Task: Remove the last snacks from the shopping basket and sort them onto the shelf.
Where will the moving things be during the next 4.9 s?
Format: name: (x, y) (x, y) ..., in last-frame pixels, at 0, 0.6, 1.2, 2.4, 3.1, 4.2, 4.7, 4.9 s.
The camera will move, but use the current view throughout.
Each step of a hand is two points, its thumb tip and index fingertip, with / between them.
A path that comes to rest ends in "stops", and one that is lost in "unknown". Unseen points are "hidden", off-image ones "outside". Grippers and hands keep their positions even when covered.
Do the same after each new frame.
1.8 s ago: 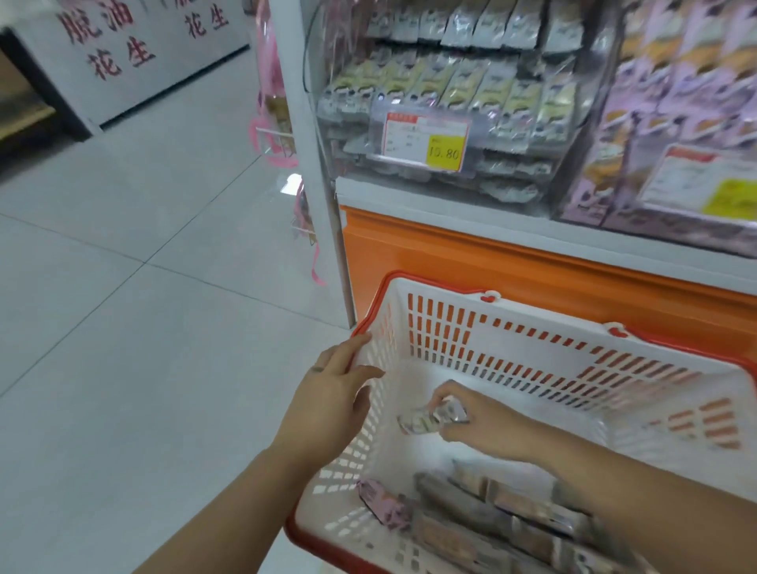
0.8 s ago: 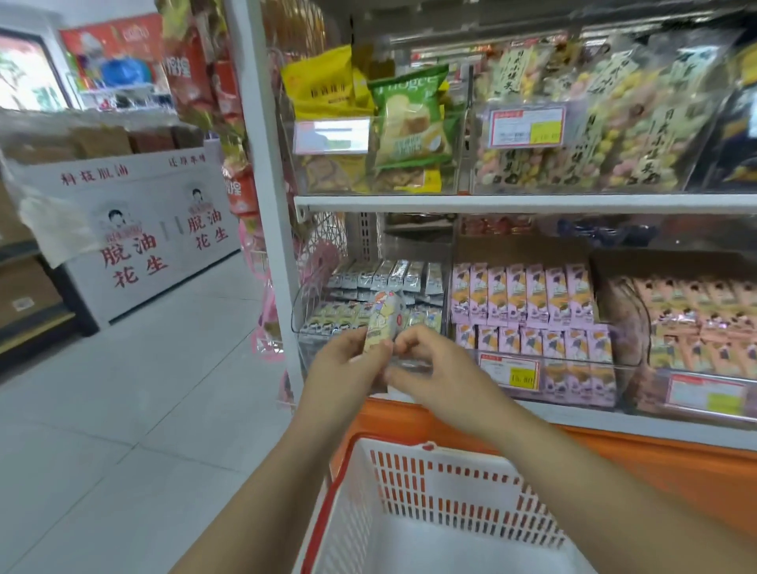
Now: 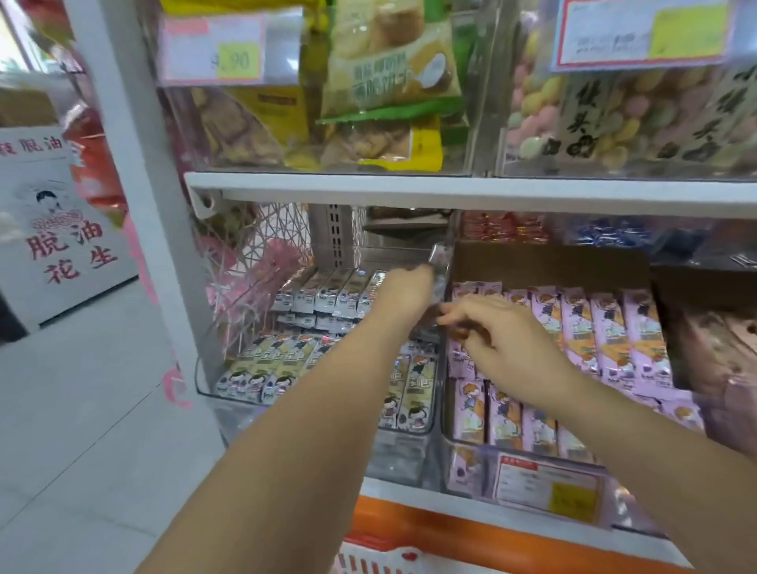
green and silver snack packet: (439, 270) (426, 277) (429, 293) stops
green and silver snack packet: hidden hidden hidden hidden outside outside (278, 499) (255, 344)
left hand: (429, 265)/(429, 286) (433, 276)/(424, 287) (426, 315)/(429, 268) (423, 316)/(438, 272) outside outside (233, 528)/(253, 507) (191, 487)/(192, 437)
right hand: (473, 332)/(437, 322) (463, 344)/(434, 323) (461, 347)/(436, 327) (466, 350)/(432, 314) outside outside (233, 557)/(273, 545) (247, 373)/(268, 360)

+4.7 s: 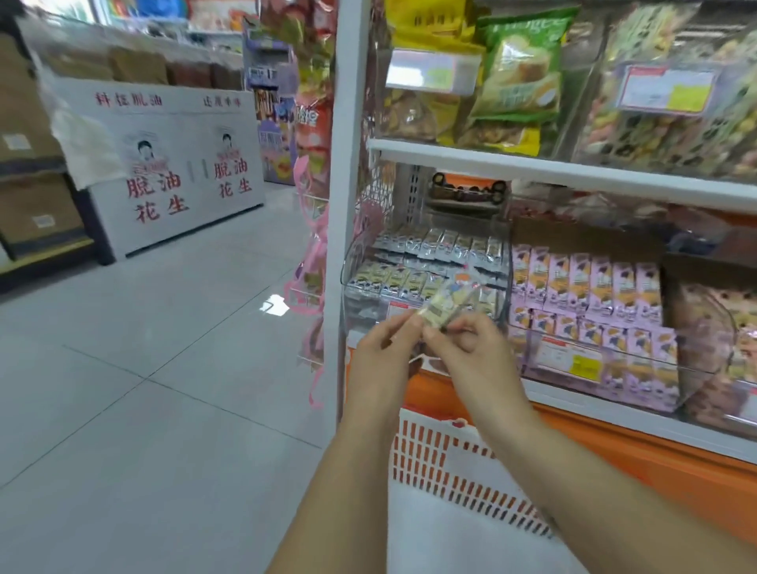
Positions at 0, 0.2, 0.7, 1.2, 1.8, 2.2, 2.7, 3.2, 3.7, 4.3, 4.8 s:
green and silver snack packet: (448, 301) (410, 244) (362, 266) stops
green and silver snack packet: hidden hidden hidden hidden outside outside (491, 493) (505, 409) (408, 281) (375, 270) (378, 272)
left hand: (417, 318)/(426, 311) (368, 317)/(360, 296) (385, 323)/(368, 302) (387, 348)/(392, 325) (353, 493)/(359, 462) (353, 492)/(357, 463) (432, 439)/(428, 402) (494, 392)/(474, 360) (391, 312)/(386, 292) (376, 333)/(361, 308) (437, 425)/(438, 403)
right hand: (421, 326)/(438, 327) (399, 263)/(414, 255) (365, 263)/(373, 280) (396, 318)/(387, 319) outside outside (486, 490)/(476, 466) (517, 410)/(510, 395) (406, 288)/(416, 277) (375, 270)/(379, 267) (471, 433)/(461, 428)

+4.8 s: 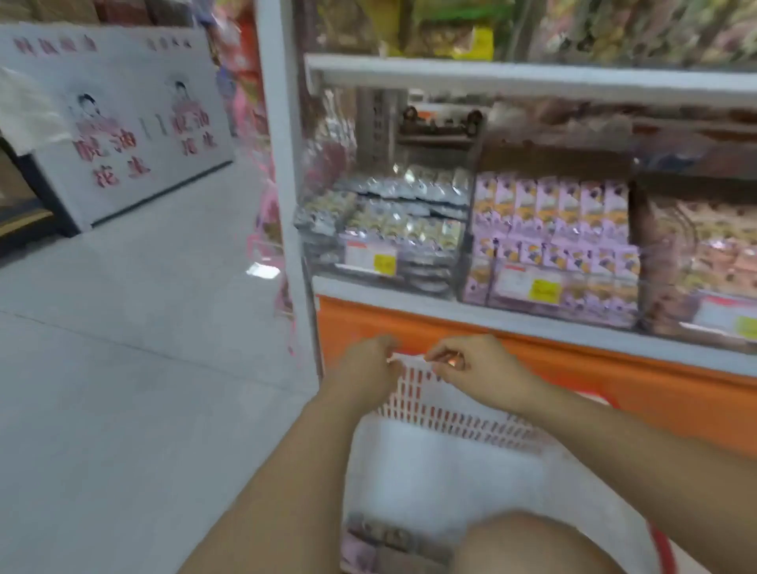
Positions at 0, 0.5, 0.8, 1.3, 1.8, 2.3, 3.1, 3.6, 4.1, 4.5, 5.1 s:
green and silver snack packet: hidden (525, 528) (524, 522) (499, 445) (468, 353) (379, 257) (354, 211) stops
left hand: (398, 359)/(402, 339) (434, 479)/(430, 464) (418, 538)/(412, 536) (444, 426)/(436, 417) (500, 368)/(477, 350) (352, 241)/(365, 246) (349, 250)/(322, 215) (343, 285)/(337, 248) (336, 417)/(344, 397) (339, 432)/(346, 411) (376, 370)/(372, 373)
right hand: (432, 364)/(423, 360) (560, 532)/(544, 523) (546, 531)/(539, 527) (523, 446)/(500, 427) (494, 355)/(483, 330) (385, 267)/(378, 233) (342, 229)/(347, 200) (380, 276)/(365, 266) (440, 487)/(433, 480) outside/(424, 569) (425, 402)/(426, 377)

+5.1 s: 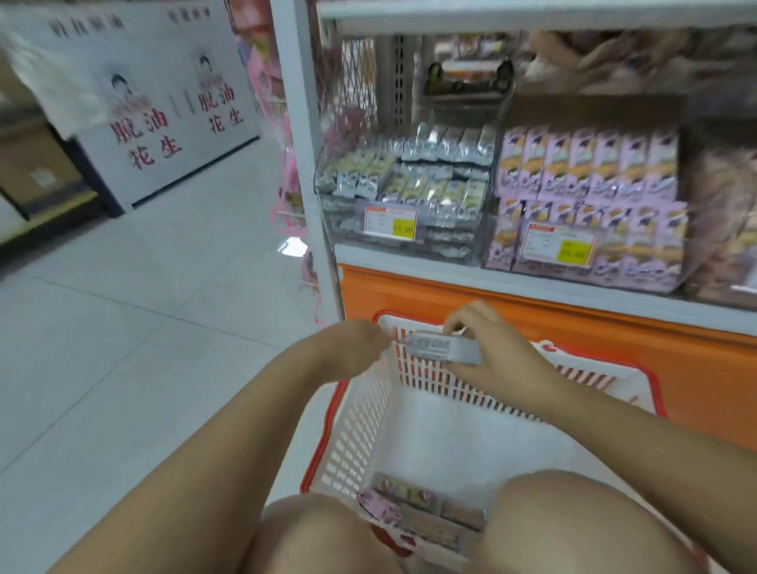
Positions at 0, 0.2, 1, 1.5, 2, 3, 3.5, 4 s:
green and silver snack packet: (442, 348) (451, 284) (433, 186) (410, 161) (392, 168) hidden hidden (391, 180)
green and silver snack packet: (407, 492) (407, 492) (407, 492) (407, 492) (407, 492) (407, 492) (401, 494) (438, 338)
left hand: (394, 333)/(391, 337) (426, 235)/(433, 271) (420, 199)/(418, 181) (392, 180)/(395, 157) (381, 196)/(381, 168) (360, 383)/(369, 361) (360, 383)/(371, 365) (381, 315)/(386, 324)
right hand: (444, 365)/(444, 339) (451, 299)/(458, 274) (418, 243)/(426, 235) (401, 185)/(398, 181) (382, 187)/(388, 162) (441, 470)/(437, 462) (416, 486)/(419, 485) (450, 340)/(449, 332)

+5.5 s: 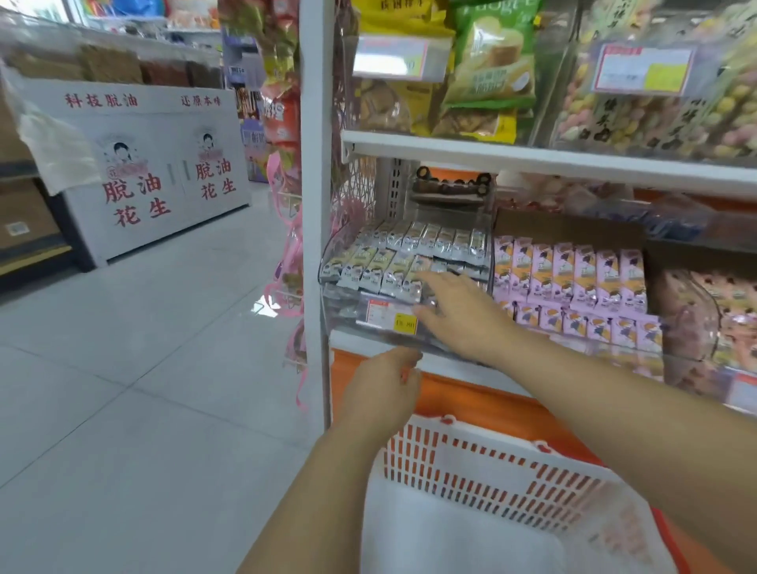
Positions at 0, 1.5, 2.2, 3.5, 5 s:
green and silver snack packet: hidden (529, 495) (470, 378) (437, 284) (437, 284)
left hand: (416, 365)/(421, 343) (477, 473)/(472, 476) (463, 368)/(484, 375) (448, 390)/(448, 370) (545, 459)/(541, 424)
right hand: (411, 302)/(415, 264) (536, 472)/(527, 438) (478, 425)/(461, 386) (457, 356)/(440, 324) (563, 399)/(542, 441)

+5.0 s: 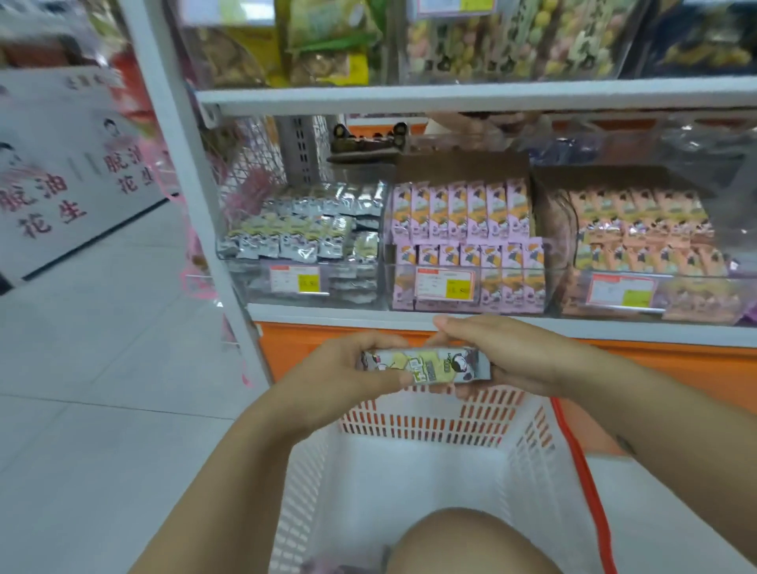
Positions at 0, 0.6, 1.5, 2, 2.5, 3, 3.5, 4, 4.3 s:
green and silver snack packet: (426, 365) (332, 238) (358, 228) (355, 234) (352, 241) stops
green and silver snack packet: hidden hidden hidden hidden hidden (449, 565) (397, 433) (307, 348) (320, 333)
left hand: (411, 376)/(413, 348) (346, 234)/(308, 219) (366, 228)/(368, 219) (366, 235)/(361, 208) (314, 412)/(323, 410) (307, 455)/(315, 436) (323, 422)/(336, 412) (291, 331)/(311, 333) (324, 331)/(301, 307)
right hand: (426, 322)/(414, 362) (358, 231)/(354, 247) (383, 268)/(373, 238) (386, 266)/(371, 234) (415, 429)/(404, 428) (443, 564)/(434, 549) (391, 421)/(386, 401) (311, 362)/(313, 363) (341, 366)/(338, 372)

